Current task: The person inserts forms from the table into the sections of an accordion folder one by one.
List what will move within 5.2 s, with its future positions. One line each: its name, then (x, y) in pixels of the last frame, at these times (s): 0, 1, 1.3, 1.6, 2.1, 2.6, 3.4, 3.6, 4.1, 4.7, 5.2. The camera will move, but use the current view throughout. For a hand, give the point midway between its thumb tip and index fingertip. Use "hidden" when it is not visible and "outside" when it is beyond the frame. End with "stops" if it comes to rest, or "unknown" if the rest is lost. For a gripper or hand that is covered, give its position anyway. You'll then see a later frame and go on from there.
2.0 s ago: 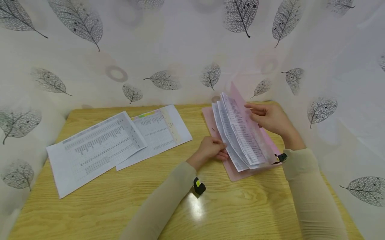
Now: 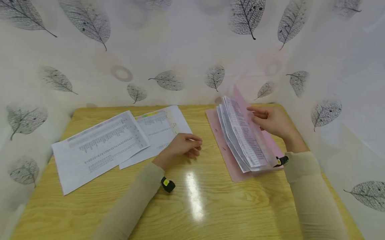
white printed form: (100, 149) (100, 149) (100, 149) (100, 149) (102, 149) (106, 153) (118, 155) (121, 155) (136, 155) (158, 148) (180, 145)
left hand: (202, 142) (122, 127) (106, 123) (97, 120) (85, 121) (95, 126) unknown

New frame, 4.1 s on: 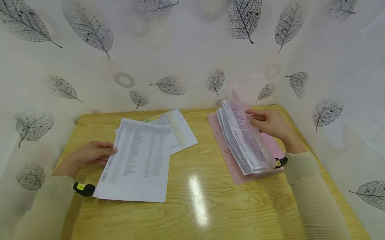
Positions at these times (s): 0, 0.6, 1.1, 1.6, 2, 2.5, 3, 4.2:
white printed form: (138, 159) (160, 152) (181, 148) (191, 145) (193, 142) (193, 143) (192, 141) (196, 142)
left hand: (117, 151) (138, 145) (158, 142) (167, 139) (169, 136) (169, 137) (168, 137) (172, 138)

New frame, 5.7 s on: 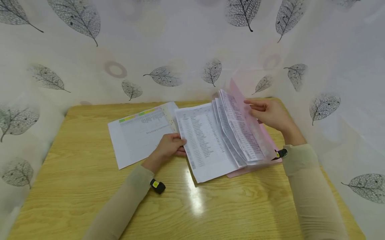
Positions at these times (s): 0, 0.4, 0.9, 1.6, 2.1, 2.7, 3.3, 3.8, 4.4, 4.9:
white printed form: (208, 140) (210, 139) (222, 136) (227, 135) (228, 135) (229, 135) (231, 136) (231, 136) hidden hidden
left hand: (187, 140) (190, 137) (202, 133) (211, 133) (215, 132) (215, 133) (219, 133) (220, 133) (216, 133) (188, 126)

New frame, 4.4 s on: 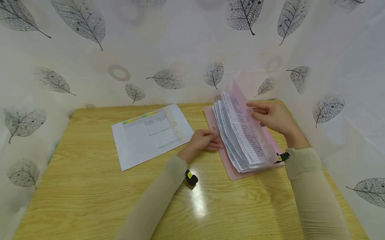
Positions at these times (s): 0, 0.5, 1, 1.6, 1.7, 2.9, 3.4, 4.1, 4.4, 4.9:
form with yellow and green highlights: (152, 135) (152, 135) (152, 135) (152, 135) (153, 135) (157, 141) (158, 142) (157, 144) (160, 148) (165, 153)
left hand: (218, 136) (190, 128) (150, 116) (132, 112) (131, 112) (132, 128) (133, 131) (136, 128) (140, 137) (148, 144)

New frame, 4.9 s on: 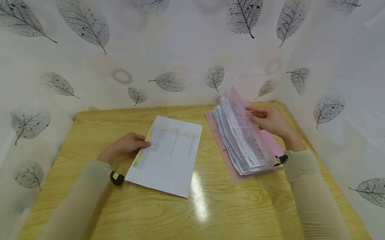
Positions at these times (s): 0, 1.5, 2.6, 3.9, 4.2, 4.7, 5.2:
form with yellow and green highlights: (167, 154) (185, 139) (190, 137) (200, 140) (198, 139) stops
left hand: (150, 146) (165, 137) (169, 134) (180, 132) (179, 130) (180, 125) (181, 126)

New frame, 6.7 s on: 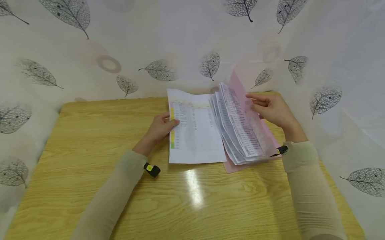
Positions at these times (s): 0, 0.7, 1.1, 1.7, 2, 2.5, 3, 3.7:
form with yellow and green highlights: (196, 128) (198, 128) (201, 131) (206, 136) (210, 137) (210, 134) (208, 131) (211, 132)
left hand: (179, 117) (179, 118) (183, 121) (188, 127) (191, 128) (191, 127) stops

